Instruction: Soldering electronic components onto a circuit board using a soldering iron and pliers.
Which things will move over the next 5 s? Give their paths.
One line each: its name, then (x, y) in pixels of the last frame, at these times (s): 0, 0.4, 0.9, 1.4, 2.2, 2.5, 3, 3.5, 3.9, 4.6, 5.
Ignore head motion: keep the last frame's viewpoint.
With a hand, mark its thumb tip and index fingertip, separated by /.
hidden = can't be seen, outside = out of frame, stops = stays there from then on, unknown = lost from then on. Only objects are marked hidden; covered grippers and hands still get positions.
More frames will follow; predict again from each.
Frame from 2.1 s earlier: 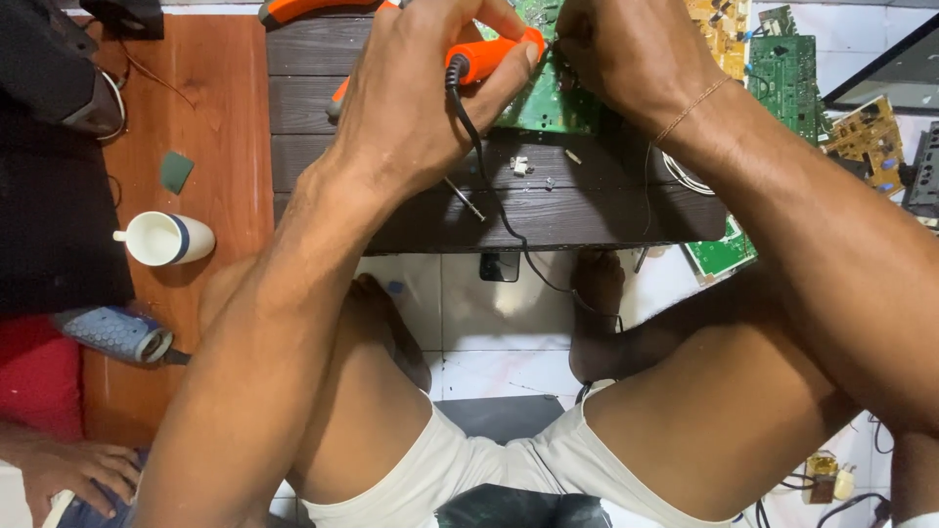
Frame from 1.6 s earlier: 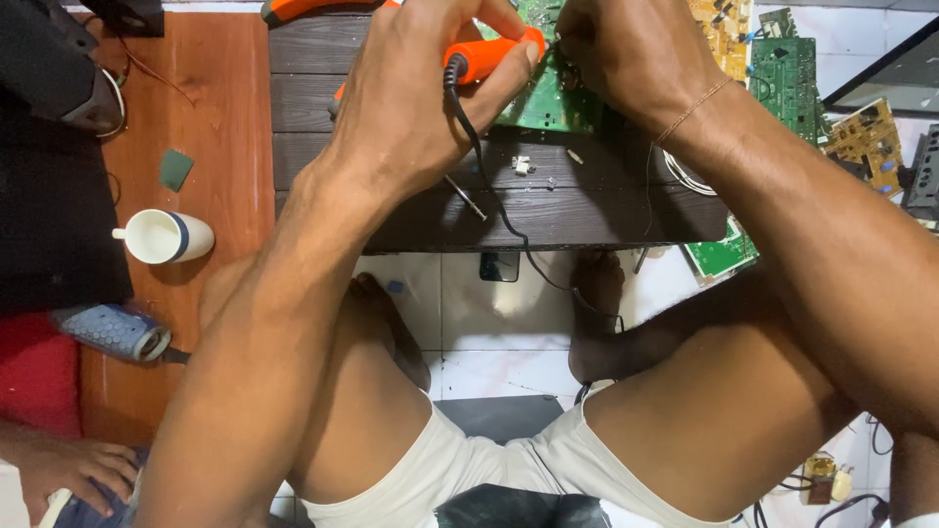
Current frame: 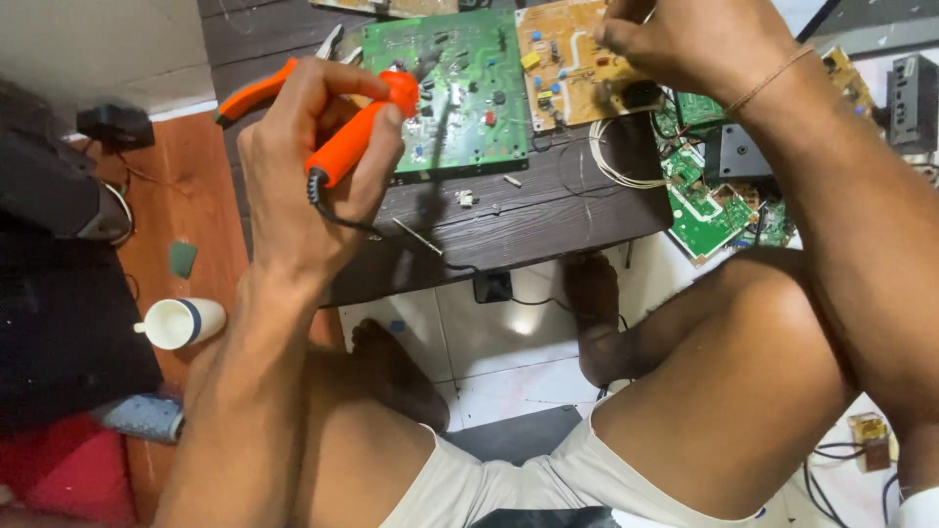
orange soldering iron: (357, 135) (373, 126) (425, 115) (414, 118) (421, 117) (422, 116) (406, 110) (398, 103) (393, 100) (401, 109) (391, 104)
small silver-white component: (461, 197) (461, 197) (461, 197) (461, 197) (461, 197) (478, 207) (485, 207) (485, 207) hidden hidden hidden
small white cylindrical component: (512, 182) (512, 182) (512, 182) (512, 182) (488, 205) hidden hidden hidden hidden hidden hidden
left hand: (387, 108)/(377, 104) (397, 96)/(398, 98) (461, 90)/(447, 96) (444, 87)/(435, 90) (452, 91)/(444, 99) (459, 89)/(448, 98) (441, 83)/(429, 90) (436, 73)/(428, 82) (429, 70)/(423, 79) (438, 78)/(430, 87) (432, 80)/(424, 85)
right hand: (597, 39)/(616, 45) (606, 87)/(635, 98) (580, 114)/(587, 112) (547, 205)/(569, 193) (528, 197)/(553, 202) (517, 212)/(498, 187) (512, 195)/(515, 190) (509, 173)/(509, 166) (494, 211)/(500, 212) (492, 221)/(502, 218) (476, 222)/(483, 215)

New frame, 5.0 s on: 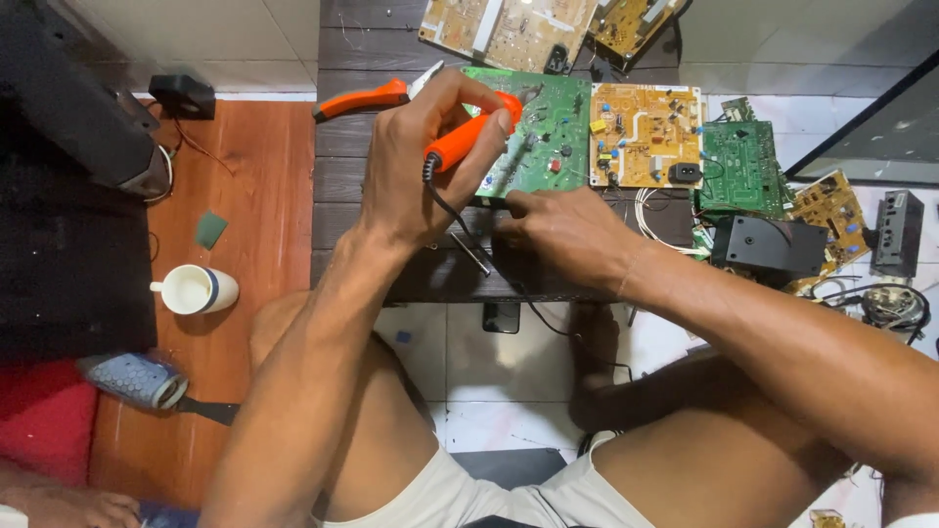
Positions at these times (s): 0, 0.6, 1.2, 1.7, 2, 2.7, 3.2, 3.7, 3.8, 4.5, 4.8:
orange soldering iron: (468, 135) (466, 140) (478, 161) (475, 148) (469, 137) (472, 134) stops
small silver-white component: hidden (588, 107) (592, 107) (596, 104) (582, 105) (572, 102) (562, 108) (549, 108) (546, 107) (533, 116) (530, 116)
left hand: (504, 118)/(494, 122) (500, 123)/(489, 128) (512, 141)/(502, 146) (510, 129)/(499, 136) (505, 122)/(496, 127) (499, 119)/(490, 112) (504, 117)/(488, 127) (503, 119)/(494, 130) (502, 119)/(494, 129) (499, 116)/(483, 127) (496, 119)/(481, 127)
right hand: (508, 243)/(514, 238) (584, 126)/(588, 110) (595, 109)/(580, 102) (603, 107)/(592, 107) (604, 104)/(583, 104) (575, 102)/(571, 99) (568, 108)/(557, 103) (560, 108)/(549, 106) (557, 104)/(545, 107) (539, 113)/(537, 113) (536, 117)/(536, 113)

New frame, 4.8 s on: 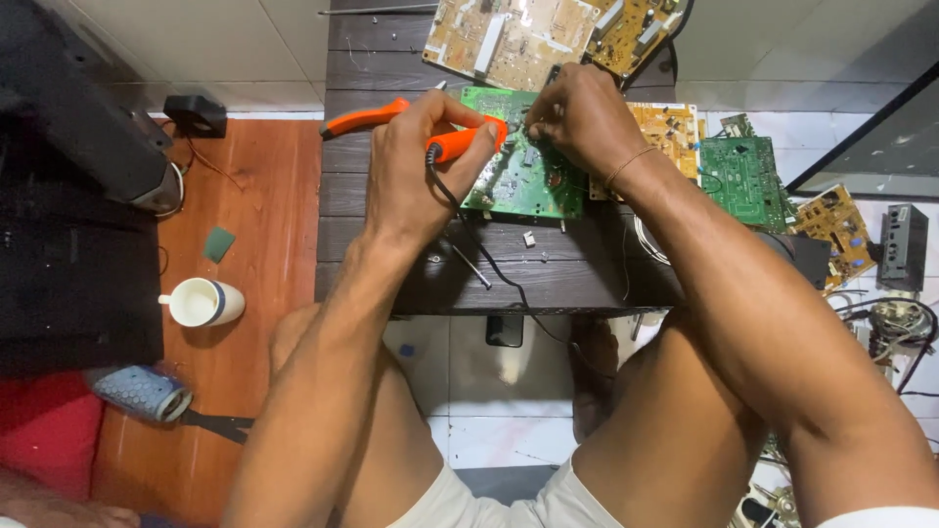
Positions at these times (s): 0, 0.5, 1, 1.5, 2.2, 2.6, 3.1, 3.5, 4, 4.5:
thin solder wire: (625, 257) (625, 257) (625, 257) (623, 246) (610, 193) (602, 186) hidden hidden hidden (599, 208)
right hand: (532, 130)/(532, 127) (539, 115)/(539, 111) (595, 190)/(588, 179) (601, 195)/(594, 183) (607, 140)/(594, 141) (583, 119)/(568, 118) (570, 129)/(556, 124) (563, 129)/(550, 129) stops

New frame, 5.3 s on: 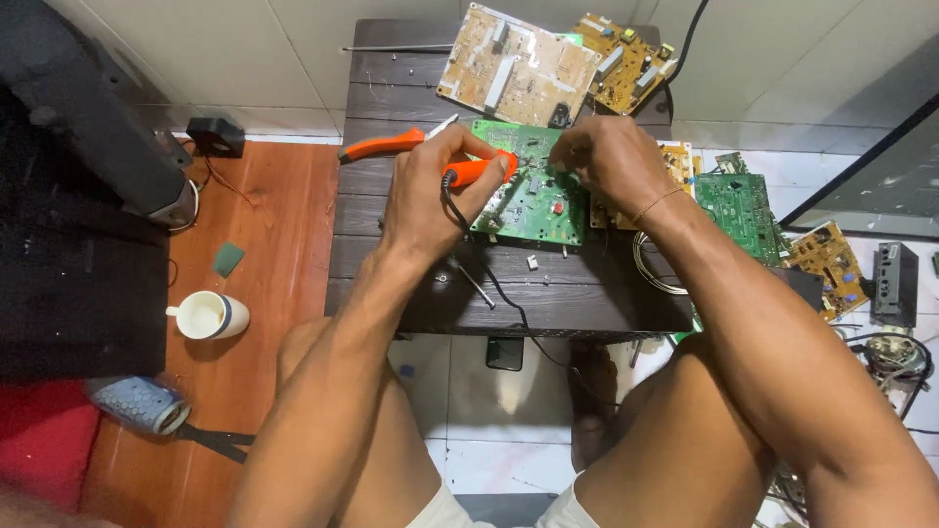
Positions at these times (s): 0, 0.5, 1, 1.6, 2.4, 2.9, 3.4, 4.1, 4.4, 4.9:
thin solder wire: (602, 235) (601, 234) (598, 236) (596, 236) (595, 239) (593, 241) (588, 242) stops

